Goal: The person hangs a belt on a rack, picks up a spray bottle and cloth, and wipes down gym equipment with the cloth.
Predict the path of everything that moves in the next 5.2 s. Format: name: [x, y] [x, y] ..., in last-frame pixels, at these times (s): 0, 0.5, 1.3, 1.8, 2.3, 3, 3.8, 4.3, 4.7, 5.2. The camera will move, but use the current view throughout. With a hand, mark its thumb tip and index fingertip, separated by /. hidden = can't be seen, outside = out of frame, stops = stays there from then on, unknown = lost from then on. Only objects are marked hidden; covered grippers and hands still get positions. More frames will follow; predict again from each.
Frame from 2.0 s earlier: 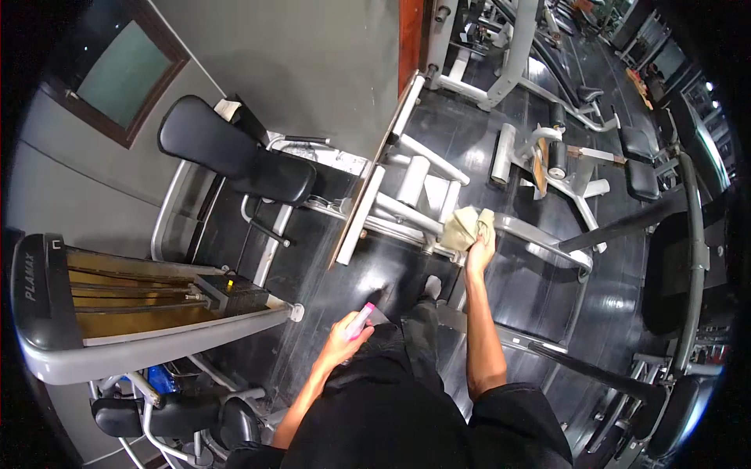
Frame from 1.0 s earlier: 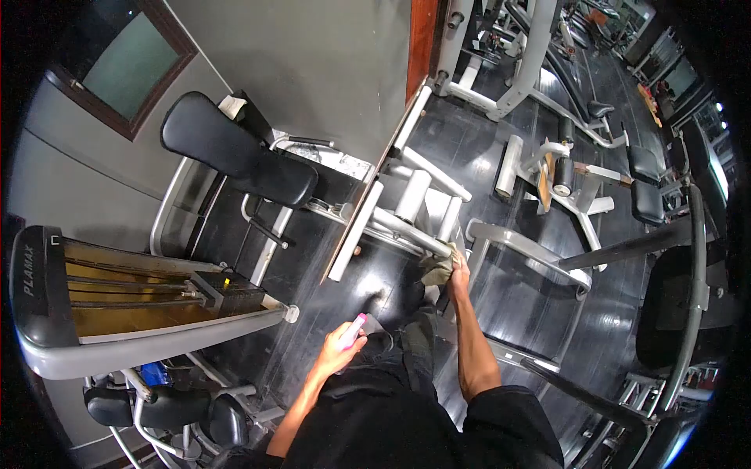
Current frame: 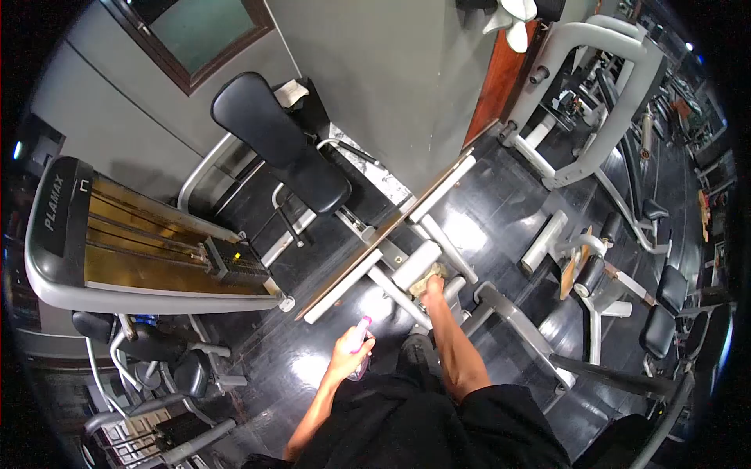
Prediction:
beige cleaning cloth: [427, 280] [446, 244] [389, 243] [399, 242] [398, 241] [420, 199] [311, 316] [346, 285] [418, 338] [483, 374]
spray bottle with pink nozzle: [359, 342] [380, 337] [369, 344] [378, 342] [379, 346] [336, 368] [302, 383] [310, 385] [362, 375] [425, 344]
left hand: [373, 341]/[370, 337] [395, 332]/[392, 327] [380, 339]/[375, 334] [392, 337]/[388, 333] [393, 342]/[389, 338] [348, 367]/[345, 361] [314, 391]/[315, 384] [321, 390]/[320, 380] [373, 376]/[373, 370] [432, 349]/[427, 346]
right hand: [432, 265]/[426, 262] [444, 262]/[452, 246] [390, 230]/[382, 228] [398, 230]/[393, 226] [416, 238]/[409, 227] [417, 214]/[430, 191] [317, 324]/[321, 305] [335, 306]/[343, 283] [425, 352]/[437, 336] [482, 381]/[493, 373]

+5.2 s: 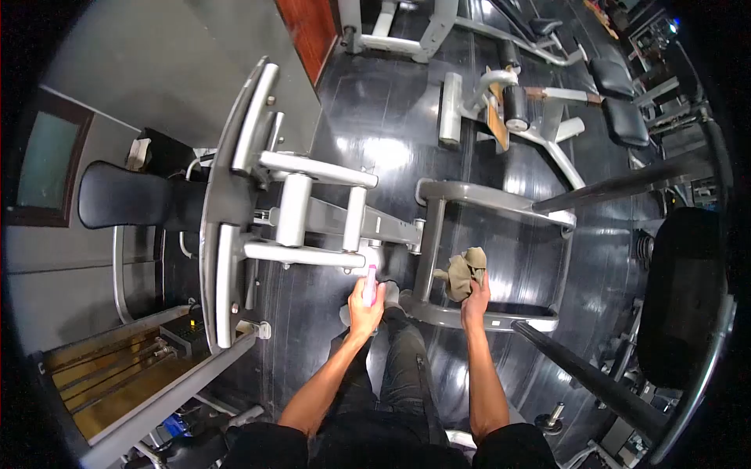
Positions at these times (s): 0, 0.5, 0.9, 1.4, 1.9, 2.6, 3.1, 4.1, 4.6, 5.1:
beige cleaning cloth: [466, 272] [454, 265] [420, 227] [401, 213] [406, 215] [370, 221] [392, 218] [371, 207] [415, 225] [414, 217]
spray bottle with pink nozzle: [371, 285] [377, 273] [380, 275] [373, 303] [374, 307] [360, 308] [346, 316] [388, 319] stops
left hand: [382, 285]/[375, 285] [389, 269]/[383, 271] [392, 275]/[387, 273] [385, 300]/[381, 298] [384, 305]/[382, 300] [373, 303]/[368, 298] [359, 311]/[356, 307] [398, 313]/[393, 310] [398, 314]/[396, 311] [402, 317]/[398, 315]
right hand: [470, 281]/[476, 264] [459, 270]/[464, 257] [419, 240]/[424, 224] [397, 234]/[397, 211] [399, 234]/[400, 213] [366, 246]/[361, 229] [390, 220]/[397, 210] [367, 229]/[371, 210] [410, 227]/[414, 226] [411, 224]/[412, 219]

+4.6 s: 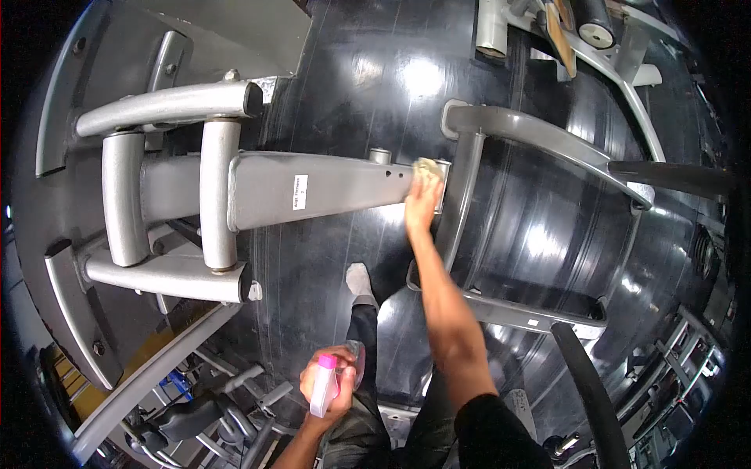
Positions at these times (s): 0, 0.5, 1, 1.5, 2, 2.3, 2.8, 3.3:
beige cleaning cloth: [427, 174] [426, 161] [278, 148] [282, 221] [359, 225] [404, 212] [313, 234] [240, 183]
spray bottle with pink nozzle: [332, 379] [334, 382] [310, 387] [296, 385] [284, 380] [278, 377] [248, 392] [202, 404]
left hand: [348, 366]/[343, 363] [355, 372]/[347, 369] [332, 377]/[320, 374] [314, 374]/[305, 372] [301, 370]/[292, 368] [294, 367]/[286, 365] [267, 384]/[256, 380] [216, 399]/[204, 393]
right hand: [417, 177]/[425, 175] [419, 172]/[422, 163] [271, 161]/[275, 131] [258, 261]/[261, 258] [356, 232]/[368, 225] [410, 201]/[412, 193] [311, 244]/[325, 227] [250, 241]/[221, 208]

